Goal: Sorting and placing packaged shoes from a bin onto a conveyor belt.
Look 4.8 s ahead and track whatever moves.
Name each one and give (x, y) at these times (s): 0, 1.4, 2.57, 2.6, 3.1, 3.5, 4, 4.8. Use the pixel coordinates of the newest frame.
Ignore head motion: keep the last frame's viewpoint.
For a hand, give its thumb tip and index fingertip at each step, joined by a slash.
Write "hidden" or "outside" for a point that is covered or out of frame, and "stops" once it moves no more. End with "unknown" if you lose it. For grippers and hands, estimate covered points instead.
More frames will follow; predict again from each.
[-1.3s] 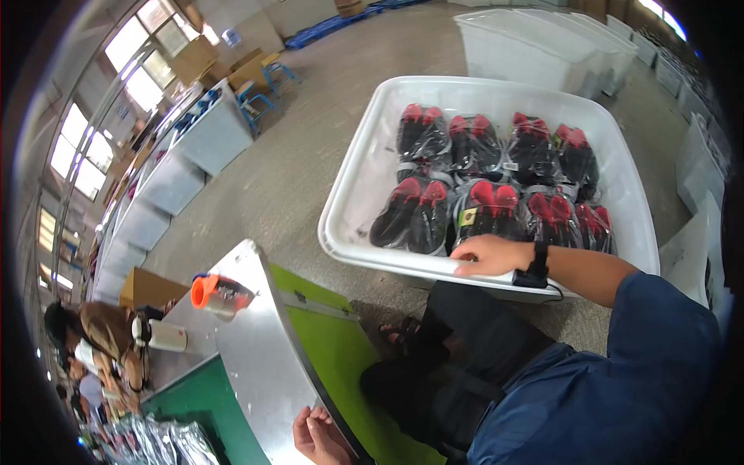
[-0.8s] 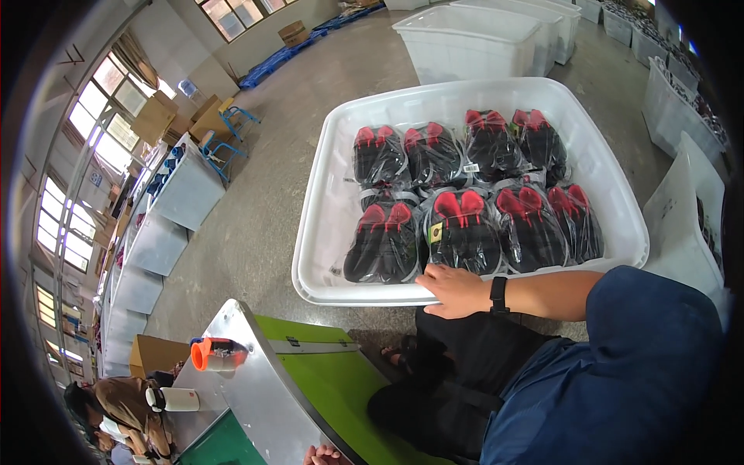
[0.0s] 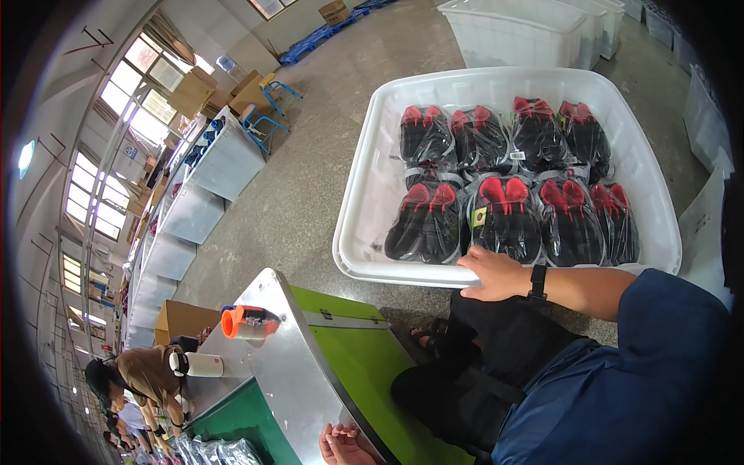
bagged pair of black and red shoes: (236, 453) (236, 453) outside outside outside outside outside (466, 412)
left hand: (332, 436)/(331, 426) (331, 439)/(331, 428) (277, 464)/outside outside (311, 463)/outside outside outside (436, 436)/(421, 416)
right hand: (467, 293)/(463, 265) (468, 295)/(463, 266) (478, 272)/(466, 252) (478, 271)/(467, 252) (491, 260)/(475, 238) (483, 271)/(470, 248) (474, 283)/(463, 263) (467, 422)/(419, 386)

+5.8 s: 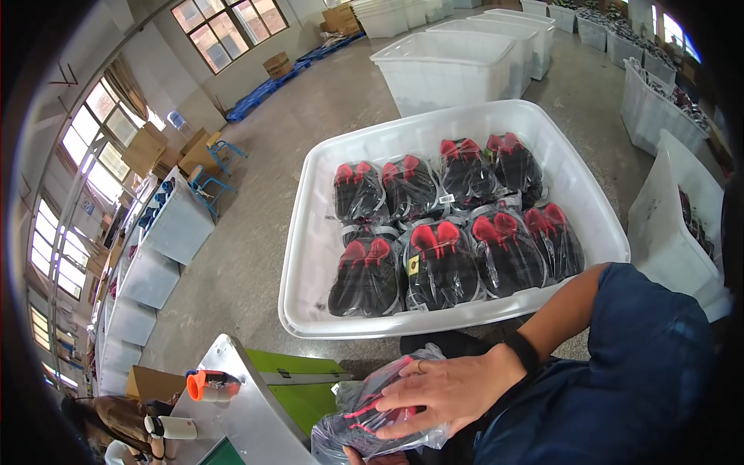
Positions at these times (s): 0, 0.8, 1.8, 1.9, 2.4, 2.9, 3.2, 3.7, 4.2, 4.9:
bagged pair of black and red shoes: (381, 409) (442, 245) (512, 162) stops
bagged pair of black and red shoes: outside outside outside outside outside outside outside outside outside (349, 443)
left hand: (346, 449)/(363, 430) (354, 447)/(375, 432) (358, 462)/(371, 447) (360, 463)/(369, 449) outside outside outside outside outside outside
right hand: (450, 437)/(380, 432) (496, 205)/(476, 163) (425, 335)/(406, 316) (402, 349)/(382, 331) (374, 338)/(360, 329) (383, 331)/(365, 322) (383, 334)/(365, 326) (379, 337)/(365, 330) (353, 366)/(345, 358) (386, 429)/(363, 386)

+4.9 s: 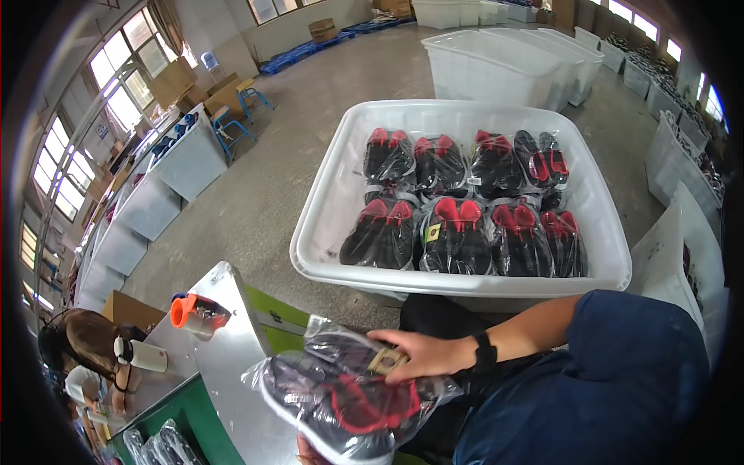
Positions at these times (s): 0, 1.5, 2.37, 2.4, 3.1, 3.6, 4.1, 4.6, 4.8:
bagged pair of black and red shoes: (349, 389) hidden hidden hidden hidden (499, 151) stops
bagged pair of black and red shoes with green label: (177, 446) (177, 446) (190, 464) outside (209, 445) (207, 435) (297, 392) (292, 400) (293, 398)
left hand: (298, 449)/(306, 423) (261, 460)/(268, 445) (240, 460)/outside (244, 460)/outside outside/(223, 457) outside/(212, 449) (269, 417)/(277, 392) (271, 431)/(281, 399) (269, 429)/(282, 399)
right hand: (386, 382)/(368, 335) (410, 290)/(394, 266) (413, 280)/(403, 265) (413, 280)/(403, 265) (410, 283)/(399, 270) (408, 282)/(400, 267) (352, 390)/(321, 326) (362, 420)/(322, 336) (359, 418)/(320, 335)

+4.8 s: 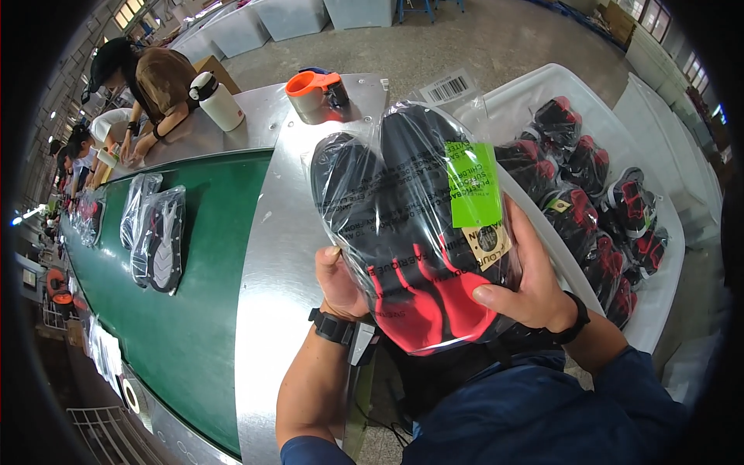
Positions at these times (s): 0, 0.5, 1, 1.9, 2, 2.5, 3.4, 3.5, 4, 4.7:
bagged pair of black and red shoes with green label: (413, 227) (421, 231) (422, 229) (432, 237) (436, 237) (422, 240) (605, 163) stops
bagged pair of black and red shoes: (159, 239) (159, 239) (159, 239) (159, 239) (159, 239) (159, 239) (159, 239) (159, 239) (185, 239) (216, 240)
left hand: (324, 246)/(370, 224) (333, 252)/(378, 224) (339, 238)/(383, 215) (393, 261)/(402, 222) (396, 261)/(405, 220) (375, 239)/(393, 220) (360, 235)/(381, 218) (358, 240)/(378, 221) (217, 250)/(200, 240) (289, 295)/(241, 278)
right hand: (480, 292)/(493, 189) (498, 271)/(490, 191) (493, 265)/(485, 191) (507, 239)/(475, 211) (506, 236)/(472, 216) (510, 229)/(482, 220) (537, 222)/(541, 201) (508, 236)/(521, 199) (523, 221)/(531, 193) (526, 224)/(531, 194)

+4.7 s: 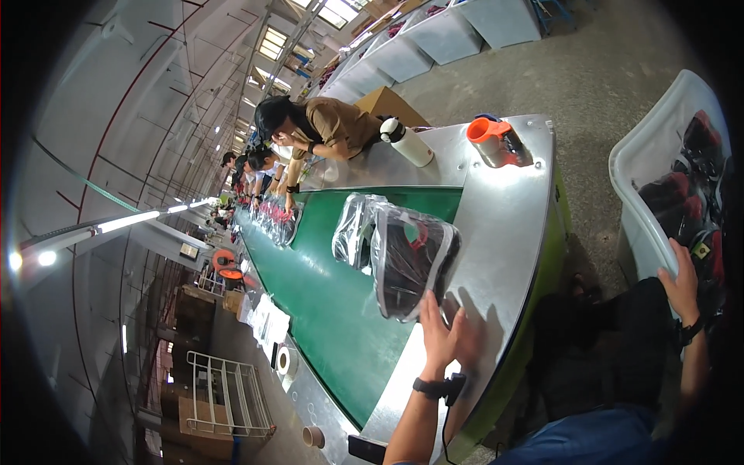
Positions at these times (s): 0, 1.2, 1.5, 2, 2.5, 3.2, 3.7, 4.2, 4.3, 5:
bagged pair of black and red shoes: (413, 260) (430, 309) (434, 306) (497, 286) (529, 296) (712, 144) stops
left hand: (464, 311)/(428, 292) (384, 338)/(380, 333) (400, 332)/(398, 319) (463, 331)/(439, 301) (482, 326)/(496, 310) (502, 325)/(502, 311) (497, 323)/(499, 310) (513, 302)/(516, 290) stops
right hand: (668, 273)/(676, 240) (665, 277)/(674, 245) (666, 274)/(675, 243) (590, 309)/(593, 270) (564, 311)/(570, 277) unknown

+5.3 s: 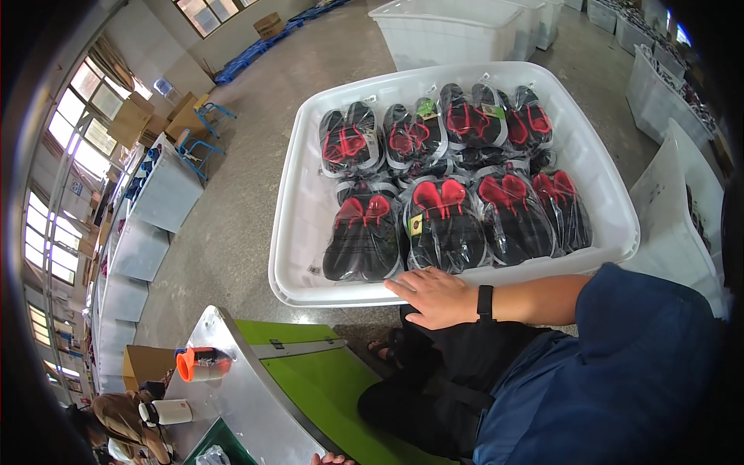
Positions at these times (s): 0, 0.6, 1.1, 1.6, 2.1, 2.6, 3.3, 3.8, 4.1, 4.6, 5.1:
bagged pair of black and red shoes: (213, 457) (213, 457) (213, 457) (213, 457) (213, 457) outside outside outside outside (319, 442) (370, 376)
left hand: outside/(318, 455) outside/(319, 456) outside/(318, 455) outside/(320, 454) (296, 461)/(291, 454) outside outside outside outside outside/(303, 455) (353, 399)/(339, 375)
right hand: (411, 314)/(391, 282) (411, 314)/(390, 281) (411, 314)/(390, 281) (414, 313)/(393, 280) (423, 305)/(396, 271) (420, 305)/(392, 274) (419, 305)/(393, 273) (415, 315)/(387, 284) (412, 319)/(384, 288) (394, 457)/outside (438, 398)/(384, 379)

